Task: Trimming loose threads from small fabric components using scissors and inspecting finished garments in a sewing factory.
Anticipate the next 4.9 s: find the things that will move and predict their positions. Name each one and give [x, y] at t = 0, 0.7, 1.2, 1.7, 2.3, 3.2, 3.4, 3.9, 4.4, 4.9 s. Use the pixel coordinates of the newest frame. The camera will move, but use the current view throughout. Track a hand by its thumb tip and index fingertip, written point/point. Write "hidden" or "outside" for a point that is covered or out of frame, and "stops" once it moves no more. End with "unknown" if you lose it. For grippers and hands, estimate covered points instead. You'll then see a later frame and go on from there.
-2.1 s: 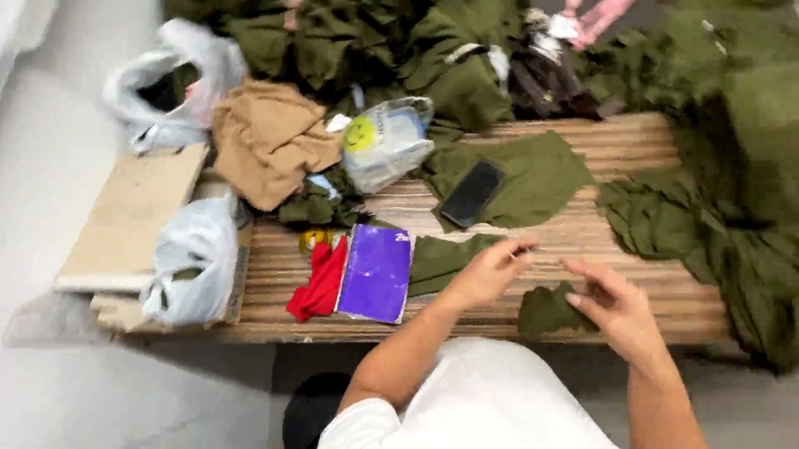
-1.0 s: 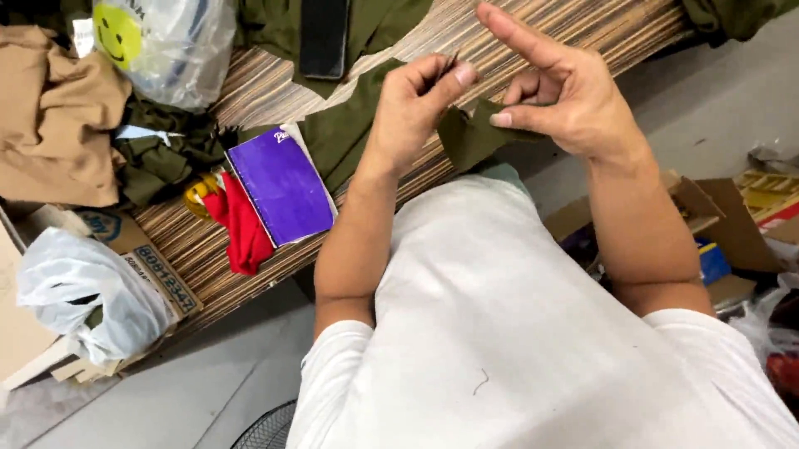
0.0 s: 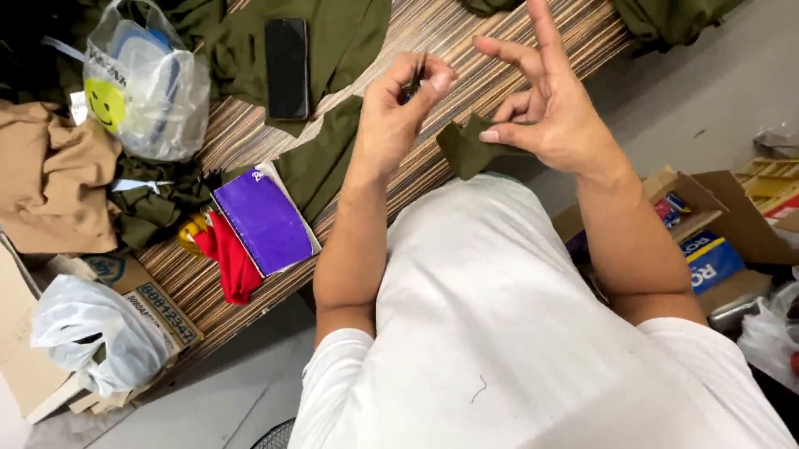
small olive green fabric piece: [474, 147] [519, 149] [507, 135] [495, 119] [501, 90] [499, 83] [498, 83] [498, 80] [494, 83] [490, 87]
small thread snips with blue handle: [413, 80] [477, 93] [470, 84] [446, 70] [442, 70] [495, 87] [495, 88] [495, 86] [491, 85] [477, 88]
left hand: [446, 76]/[453, 82] [505, 99]/[506, 115] [497, 100]/[492, 109] [479, 72]/[470, 87] [468, 65]/[465, 79] [503, 100]/[493, 62] [503, 100]/[494, 61] [504, 97]/[493, 62] [498, 92]/[487, 57] [491, 86]/[475, 51]
right hand: [482, 132]/outside [519, 141]/[560, 2] [506, 134]/[528, 3] [497, 119]/outside [509, 79]/[496, 74] [525, 55]/[511, 71] [524, 55]/[508, 71] [525, 55]/[509, 71] [517, 63]/[502, 84] [500, 88]/[506, 121]

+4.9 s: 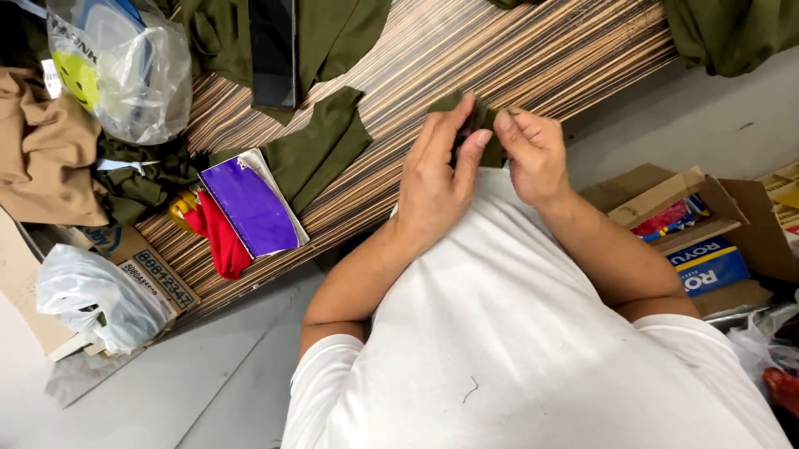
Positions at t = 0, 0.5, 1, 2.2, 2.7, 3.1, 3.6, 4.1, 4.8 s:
small olive green fabric piece: [482, 123] [477, 131] [483, 143] [493, 128] [498, 117] [501, 118] [499, 122] [504, 127] [546, 135]
small thread snips with blue handle: [462, 135] [431, 148] [449, 145] [425, 101] [435, 115] [490, 117] [491, 121] [496, 127] [531, 136]
left hand: [479, 134]/[464, 93] [458, 133]/[453, 118] [475, 125]/[473, 113] [464, 109]/[463, 97] [459, 117]/[444, 76] [494, 136]/[487, 89] [496, 138]/[487, 92] [502, 142]/[493, 100] [536, 149]/[533, 103]
right hand: [498, 117]/[500, 153] [502, 104]/[484, 133] [499, 118]/[494, 152] [479, 123]/[487, 109] [508, 83]/[493, 85] [527, 79]/[499, 94] [523, 81]/[497, 103] [525, 89]/[501, 118] [574, 104]/[539, 142]

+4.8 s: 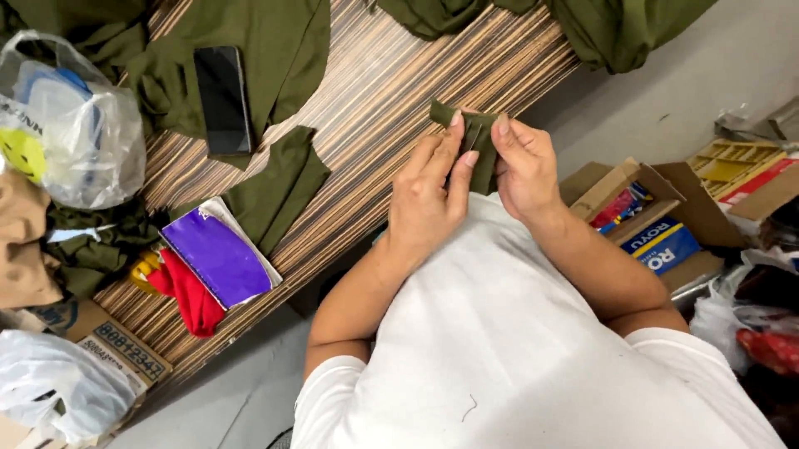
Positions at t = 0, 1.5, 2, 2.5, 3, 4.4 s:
small olive green fabric piece: [478, 140] [431, 167] [425, 172] stops
small thread snips with blue handle: [467, 143] [410, 176] [407, 181] [409, 193] [415, 188] [411, 195]
left hand: [473, 154]/[462, 114] [419, 181]/[421, 145] [417, 186]/[417, 151] [423, 197]/[419, 160] [422, 197]/[418, 161] [419, 205]/[416, 172]
right hand: [495, 109]/[473, 146] [456, 155]/[435, 174] [436, 167]/[431, 189] [446, 173]/[437, 165] [446, 172]/[436, 167] [445, 176]/[432, 172]

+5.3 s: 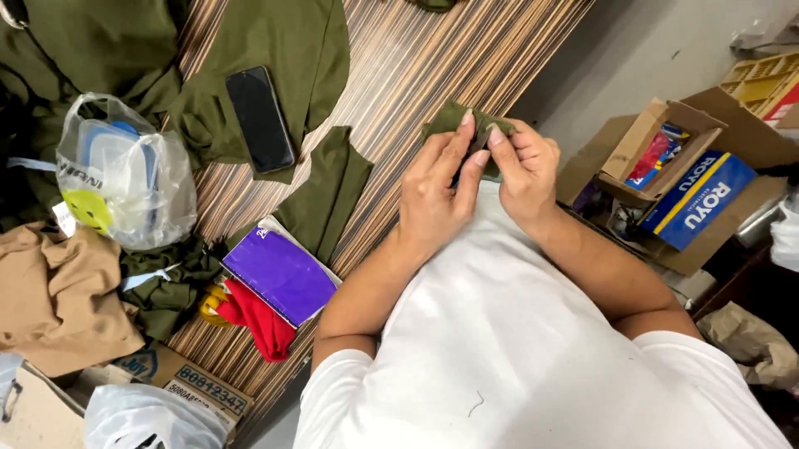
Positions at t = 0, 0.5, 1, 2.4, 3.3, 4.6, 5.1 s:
small olive green fabric piece: [479, 128] [478, 137] [470, 135] [467, 129] [465, 127] [461, 136] [461, 141]
small thread snips with blue handle: [473, 147] [463, 153] [460, 151] [459, 138] [455, 135] [447, 160] [432, 153]
left hand: [484, 153]/[474, 117] [476, 159]/[463, 121] [469, 160]/[458, 123] [466, 146]/[455, 110] [462, 141]/[450, 106] [467, 156]/[459, 129] [452, 146]/[443, 120]
right hand: [498, 130]/[483, 133] [495, 124]/[484, 133] [498, 126]/[499, 145] [499, 121]/[498, 148] [488, 118]/[479, 134] [479, 118]/[478, 131] [468, 132]/[463, 129]

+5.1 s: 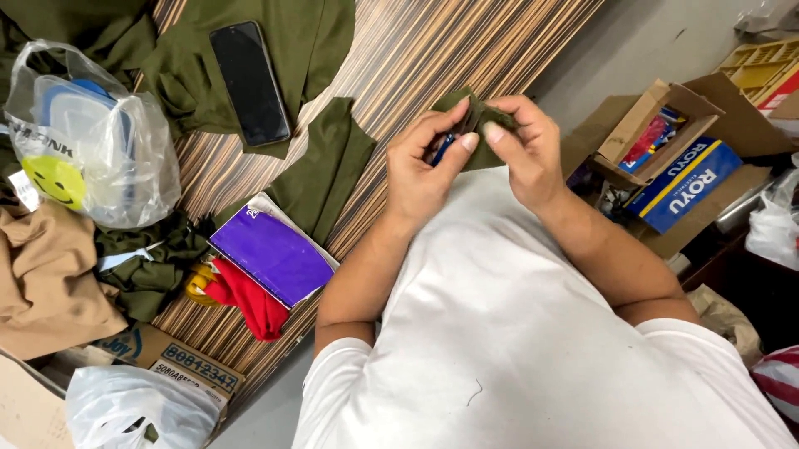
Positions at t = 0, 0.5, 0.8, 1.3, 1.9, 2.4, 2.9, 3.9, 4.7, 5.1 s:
small olive green fabric piece: [482, 128] [483, 147] [486, 149] [479, 145] [468, 148] [488, 132] [484, 127] [479, 123] [465, 143] [441, 145]
small thread snips with blue handle: [451, 141] [442, 157] [448, 160] [410, 147] [411, 132] [484, 152] [479, 140] [475, 139] [439, 171] [446, 177]
left hand: [473, 134]/[466, 105] [477, 149]/[463, 115] [476, 153]/[466, 121] [448, 149]/[440, 112] [444, 125]/[436, 127] [495, 155]/[489, 111] [488, 147]/[478, 106] [481, 151]/[473, 110] [459, 165]/[450, 129] [460, 174]/[450, 139]
right hand: [489, 119]/[482, 114] [479, 128]/[478, 123] [483, 126]/[482, 129] [486, 125]/[482, 127] [481, 124]/[477, 118] [508, 119]/[498, 125] [507, 120]/[500, 136] [490, 127]/[487, 155] [480, 131]/[477, 150] [470, 140]/[463, 156]

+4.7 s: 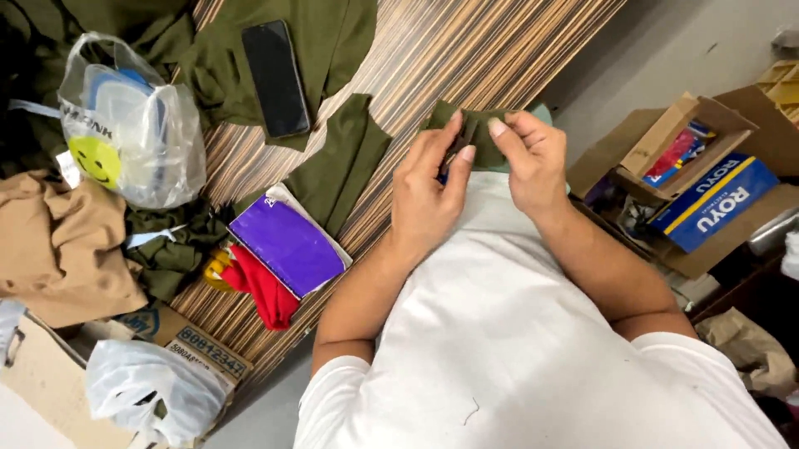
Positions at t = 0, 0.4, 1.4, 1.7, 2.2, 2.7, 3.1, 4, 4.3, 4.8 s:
small olive green fabric piece: [477, 133] [454, 136] [458, 131] [455, 127] [453, 124] [447, 125] [455, 148] [470, 158] [458, 153] [486, 154]
small thread snips with blue handle: [449, 158] [456, 164] [463, 157] [461, 149] [457, 149] [453, 150] [411, 134] [451, 139] [434, 129] [445, 131]
left hand: [470, 153]/[462, 117] [470, 162]/[461, 126] [471, 159]/[465, 125] [468, 154]/[460, 118] [466, 151]/[453, 115] [466, 151]/[451, 119] [433, 132]/[411, 99] [465, 129]/[463, 123] [440, 118]/[440, 116] [475, 127]/[471, 119]
right hand: [493, 125]/[490, 143] [483, 134]/[475, 150] [479, 134]/[471, 155] [475, 129]/[465, 150] [476, 125]/[470, 148] [477, 127]/[472, 152] [475, 135]/[472, 160] [479, 129]/[472, 142] [469, 131]/[465, 134] [504, 105]/[494, 110]

